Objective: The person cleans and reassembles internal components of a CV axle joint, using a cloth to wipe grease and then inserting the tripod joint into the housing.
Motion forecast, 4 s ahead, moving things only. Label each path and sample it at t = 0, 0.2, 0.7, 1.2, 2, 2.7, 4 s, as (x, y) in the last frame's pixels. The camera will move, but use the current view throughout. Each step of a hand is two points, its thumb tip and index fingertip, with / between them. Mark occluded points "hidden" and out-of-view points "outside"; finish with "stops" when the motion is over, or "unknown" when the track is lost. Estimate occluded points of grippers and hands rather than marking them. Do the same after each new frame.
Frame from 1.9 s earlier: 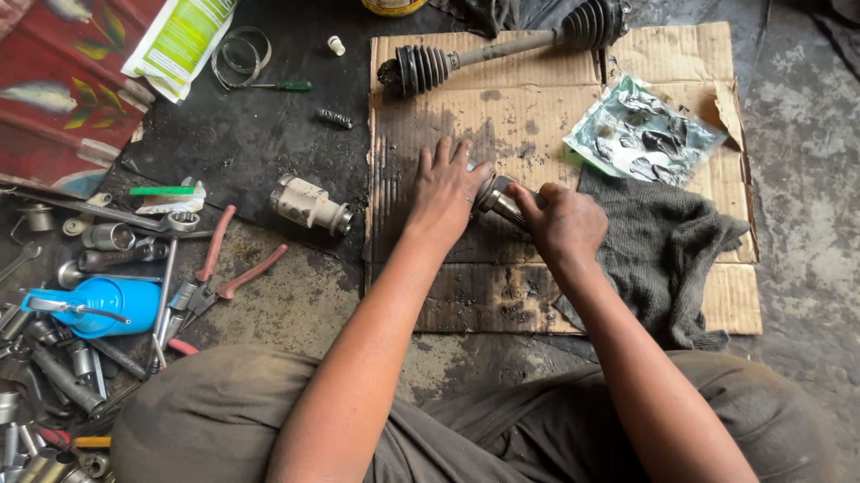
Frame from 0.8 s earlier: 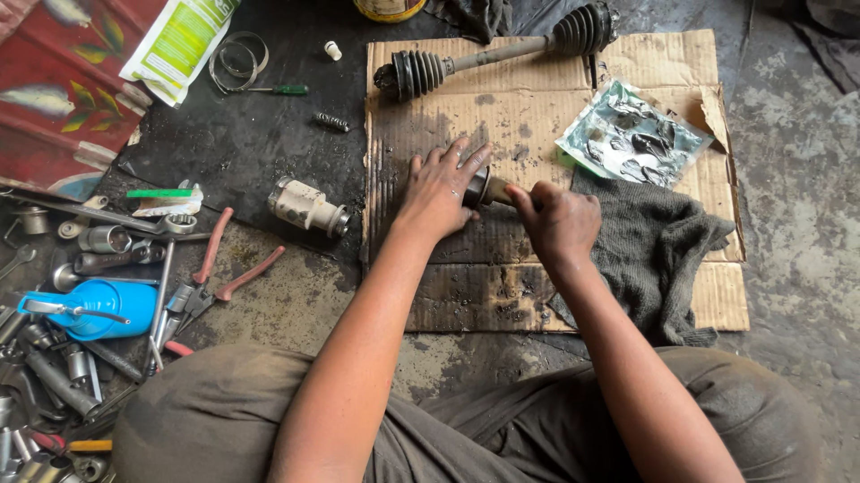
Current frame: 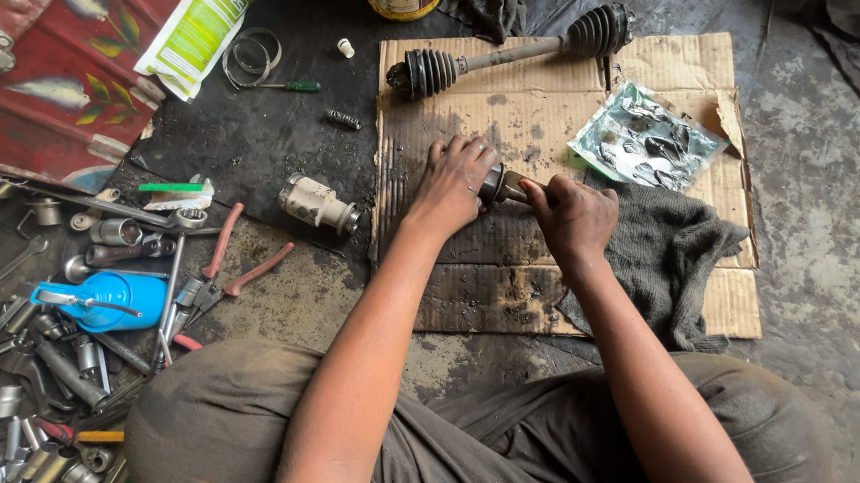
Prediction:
left hand: (459, 190)/(491, 152) (460, 187)/(495, 154) (483, 207)/(496, 158) (460, 196)/(496, 159) (462, 183)/(499, 148) (456, 192)/(493, 154) (479, 206)/(502, 152)

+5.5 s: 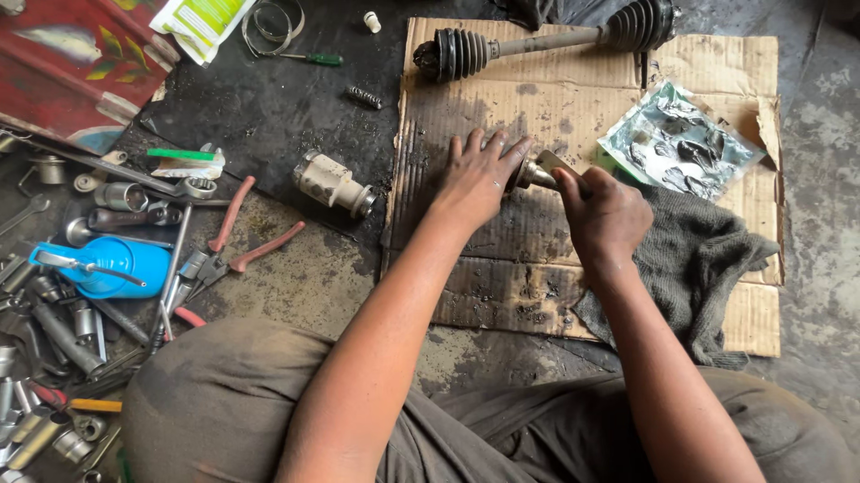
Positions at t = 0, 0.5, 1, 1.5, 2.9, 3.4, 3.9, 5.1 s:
flat-bladed knife: (564, 172) (549, 187) (549, 183) (560, 177) (546, 192) (572, 170) (549, 189) (567, 189)
left hand: (481, 175)/(533, 133) (489, 181)/(522, 139) (511, 197)/(515, 132) (514, 197)/(520, 135) (488, 181)/(531, 136) (499, 185)/(549, 136) (496, 175)/(545, 142) (507, 187)/(544, 147)
right hand: (557, 175)/(581, 198) (547, 191)/(560, 221) (548, 189)/(557, 225) (558, 184)/(568, 213) (546, 195)/(569, 219) (577, 170)/(594, 207) (555, 195)/(574, 226) (579, 185)/(587, 218)

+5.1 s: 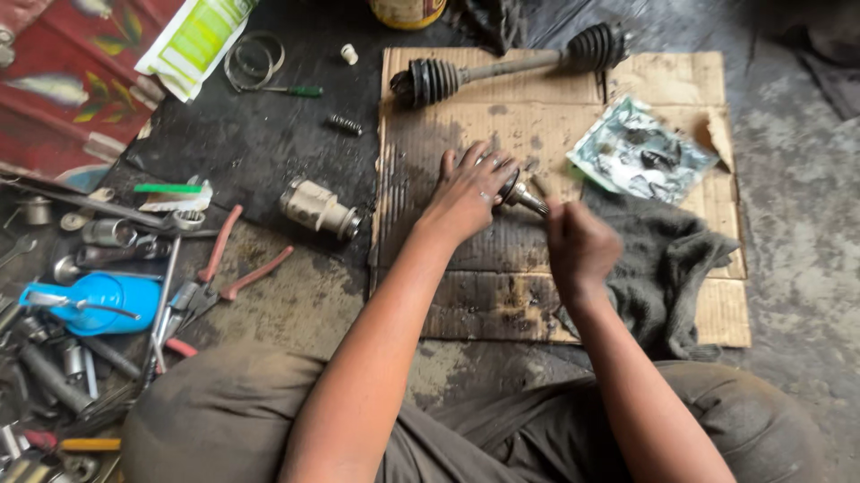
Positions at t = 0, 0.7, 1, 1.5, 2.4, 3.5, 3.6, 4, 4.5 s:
flat-bladed knife: (544, 196) (569, 176) (533, 195) (533, 188) (544, 178) (550, 201) (544, 200) (539, 205) (530, 212)
left hand: (486, 196)/(520, 156) (475, 202)/(520, 159) (491, 210)/(508, 154) (488, 207)/(506, 156) (486, 218)/(506, 170) (508, 195)/(513, 163) stops
right hand: (555, 192)/(564, 223) (570, 184)/(570, 210) (533, 200)/(550, 224) (538, 189)/(555, 217) (546, 183)/(561, 217) (549, 202)/(570, 219) (542, 200)/(559, 221) (537, 206)/(549, 229) (533, 214)/(550, 224)

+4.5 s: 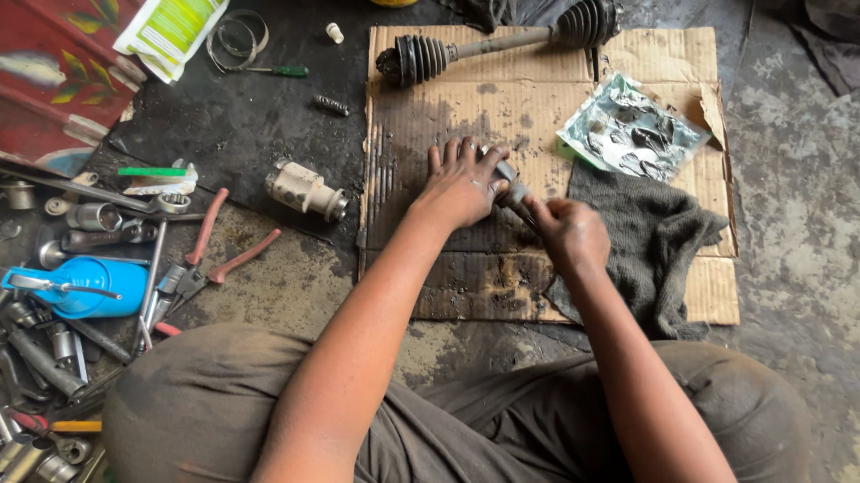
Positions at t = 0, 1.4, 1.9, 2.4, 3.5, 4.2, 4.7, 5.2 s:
steel CV joint housing with splined shaft: (507, 186) (520, 189) (511, 186) (509, 191) (509, 191) (508, 190) (525, 151) (505, 133)
flat-bladed knife: (525, 199) (604, 176) (609, 155) (560, 150) (605, 139) (602, 136) (593, 142) (585, 190)
left hand: (501, 182)/(505, 147) (512, 183)/(482, 112) (512, 153)/(502, 125) (538, 140)/(539, 136) (421, 147)/(434, 122) (476, 202)/(495, 172) (532, 175)/(528, 113) (550, 161)/(508, 92)
right hand: (529, 201)/(546, 211) (593, 187)/(601, 213) (595, 181)/(587, 171) (557, 164)/(531, 163) (606, 160)/(602, 160) (600, 157)/(603, 156) (580, 173)/(583, 167) (593, 207)/(604, 207)

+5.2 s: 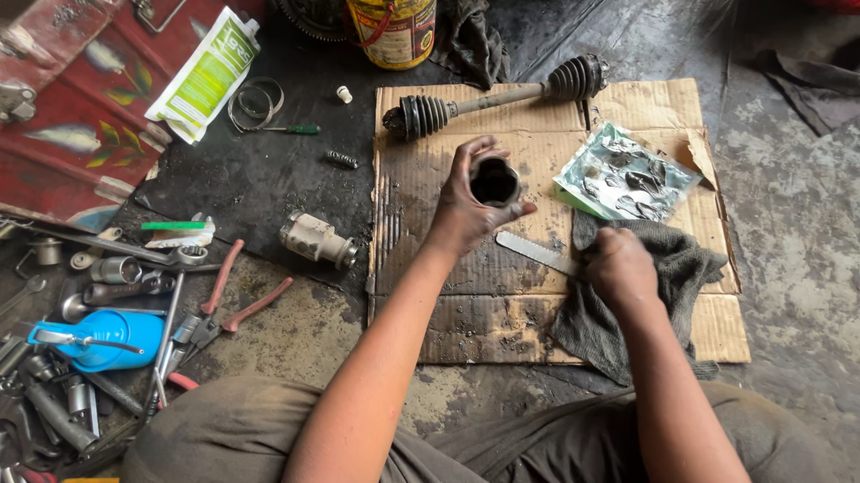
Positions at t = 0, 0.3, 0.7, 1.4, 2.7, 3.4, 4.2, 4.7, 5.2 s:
steel CV joint housing with splined shaft: (494, 185) (470, 178) (475, 172) (515, 199) (538, 224) (533, 169) (510, 212) (471, 186) (415, 163)
dark grey knitted cloth: (645, 288) (627, 271) (778, 233) (600, 231) (621, 264) (540, 336) (526, 334) (575, 279) (731, 252)
greasy green and silver foil pouch: (626, 176) (609, 162) stops
left hand: (539, 211)/(495, 147) (476, 159)/(458, 149) (465, 148)/(453, 136) (515, 166)/(511, 144) (536, 198)/(562, 169) (563, 149)/(527, 128) (520, 173)/(524, 157) (459, 138)/(461, 137) (394, 113)/(385, 105)
right hand: (585, 249)/(596, 249) (650, 199)/(643, 195) (787, 191)/(793, 163) (521, 265)/(522, 254) (553, 256)/(533, 257) (528, 210)/(547, 201) (524, 267)/(507, 269) (613, 214)/(550, 205) outside/(845, 200)

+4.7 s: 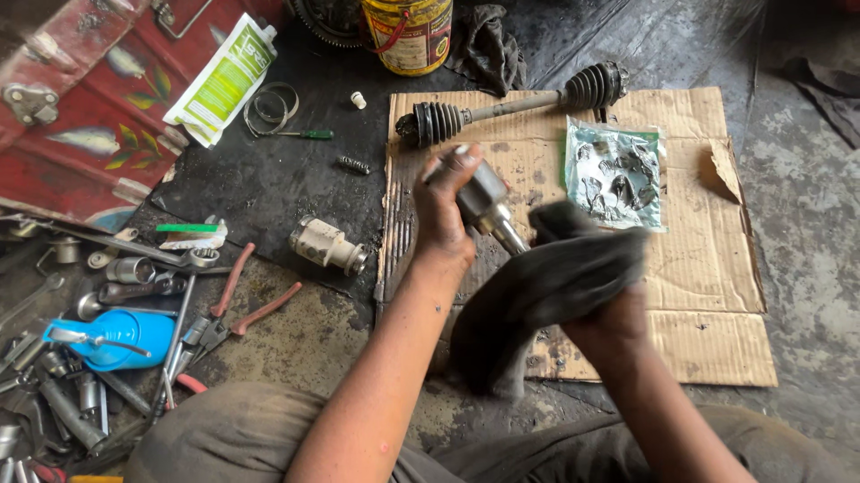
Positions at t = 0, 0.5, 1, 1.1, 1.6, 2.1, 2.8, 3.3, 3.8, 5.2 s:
steel CV joint housing with splined shaft: (482, 197) (427, 173) (516, 212) (520, 217) (533, 230) (545, 239) (491, 213) (493, 210) (523, 235) (548, 248)
dark grey knitted cloth: (544, 288) (729, 264) (557, 275) (561, 282) (556, 293) (564, 291) (604, 258) (657, 208) (550, 278) (563, 310)
left hand: (472, 151)/(475, 149) (409, 124)/(401, 117) (520, 173)/(506, 156) (525, 176)/(511, 159) (560, 205)/(535, 180) (570, 218)/(544, 187) (480, 166)/(479, 149) (478, 160)/(484, 154) (537, 209)/(524, 193) (548, 212)/(568, 190)
right hand: (622, 230)/(560, 219) outside (553, 252)/(535, 230) (548, 245)/(527, 234) (554, 251)/(533, 253) (578, 250)/(546, 247) (704, 209)/(789, 189) (713, 203)/(659, 185) (533, 285)/(525, 271) (581, 263)/(539, 259)

